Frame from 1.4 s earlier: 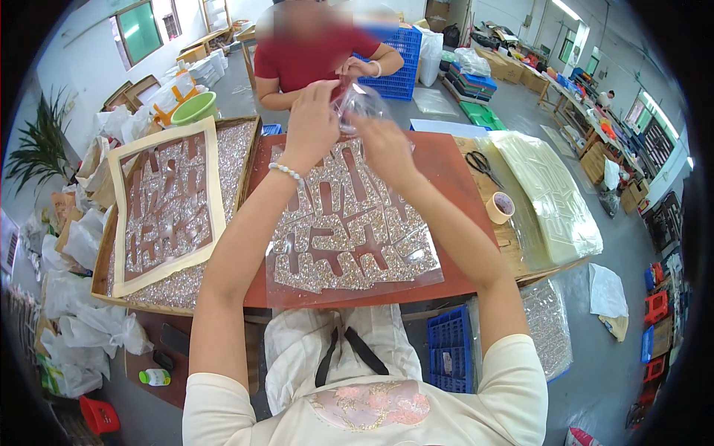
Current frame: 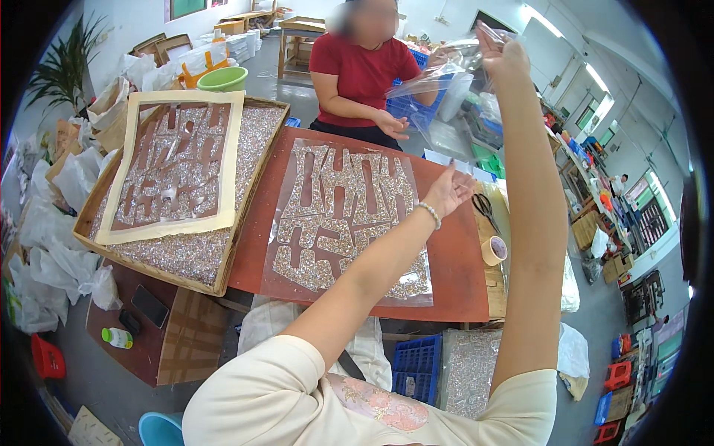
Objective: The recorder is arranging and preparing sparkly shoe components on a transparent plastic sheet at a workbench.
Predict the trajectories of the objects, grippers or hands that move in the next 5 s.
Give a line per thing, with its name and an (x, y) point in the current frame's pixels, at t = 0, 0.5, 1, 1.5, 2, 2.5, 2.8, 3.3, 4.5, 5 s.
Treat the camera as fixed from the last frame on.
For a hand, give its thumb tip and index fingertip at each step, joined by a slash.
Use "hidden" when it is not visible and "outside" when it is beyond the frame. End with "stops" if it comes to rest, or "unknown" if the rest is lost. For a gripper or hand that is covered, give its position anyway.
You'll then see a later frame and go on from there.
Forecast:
clear plastic film sheet: (448, 89) (436, 134) (401, 153) (392, 158) (366, 154) (349, 156) (344, 163) (342, 151) (341, 110) (356, 119)
left hand: (450, 160)/(463, 174) (394, 183)/(392, 183) (350, 174)/(350, 172) (325, 166)/(325, 164) (307, 149)/(315, 150) (274, 173)/(281, 166) (262, 192)/(263, 184) (272, 167)/(275, 162) (287, 95)/(282, 105) (272, 108)/(274, 115)
right hand: (503, 38)/(495, 33) (534, 120)/(523, 112) (474, 171)/(483, 175) (452, 179)/(463, 172) (421, 179)/(418, 189) (420, 171)/(414, 182) (437, 175)/(434, 187) (423, 199)/(411, 211) (357, 147)/(352, 138) (381, 157)/(376, 152)

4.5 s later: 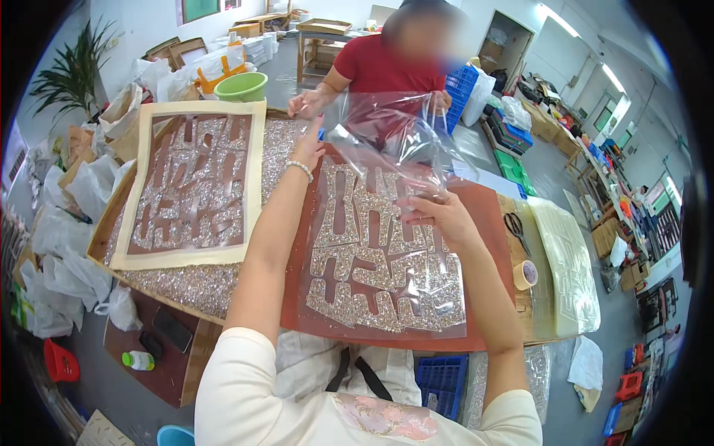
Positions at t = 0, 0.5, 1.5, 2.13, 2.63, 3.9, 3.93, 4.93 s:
clear plastic film sheet: (388, 139) (402, 149) (445, 206) (436, 227) (440, 218) (463, 208) (464, 210) (452, 219)
left hand: (322, 116)/(314, 124) (303, 128)/(304, 134) (355, 223)/(359, 227) (364, 258)/(372, 254) (351, 252)/(354, 249) (429, 237)/(446, 237) (432, 236)/(447, 237) (417, 258)/(419, 257)
right hand: (416, 196)/(406, 181) (437, 203)/(430, 194) (506, 248)/(496, 239) (500, 281)/(489, 272) (500, 268)/(492, 259) (538, 237)/(529, 229) (540, 237)/(531, 228) (532, 241)/(529, 240)

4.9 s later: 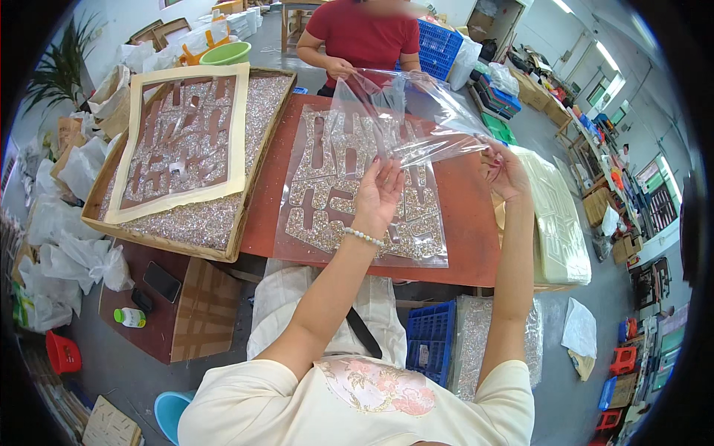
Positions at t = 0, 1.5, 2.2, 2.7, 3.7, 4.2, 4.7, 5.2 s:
clear plastic film sheet: (407, 120) (410, 115) (399, 135) (388, 157) (384, 169) (381, 177) stops
left hand: (378, 159)/(381, 160) (367, 136)/(380, 142) (339, 158)/(348, 155) (314, 184)/(328, 181) (318, 212)/(323, 213) (317, 215)/(321, 217) (319, 215)/(323, 219) (323, 217)/(326, 222)
right hand: (493, 142)/(490, 141) (488, 103)/(480, 102) (472, 172)/(463, 172) (463, 214)/(454, 212) (457, 232)/(469, 220) (457, 235)/(471, 221) (450, 235)/(464, 223) (450, 234)/(466, 221)

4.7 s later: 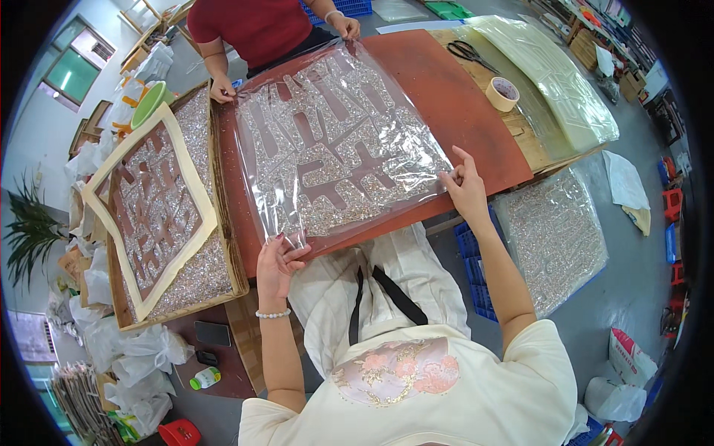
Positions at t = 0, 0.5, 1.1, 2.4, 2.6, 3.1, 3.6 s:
clear plastic film sheet: (337, 143) (337, 142) (328, 145) (303, 164) stops
left hand: (276, 237)/(284, 237) (282, 235)/(290, 236) (275, 240)/(282, 237) (252, 292)/(269, 291) (239, 303)/(254, 301) (238, 195)/(225, 183) (260, 232)/(233, 216)
right hand: (443, 174)/(456, 149) (444, 172)/(457, 146) (434, 175)/(443, 149) (257, 239)/(243, 219) (282, 283)/(261, 270) (255, 203)/(239, 192) (278, 127)/(273, 112)

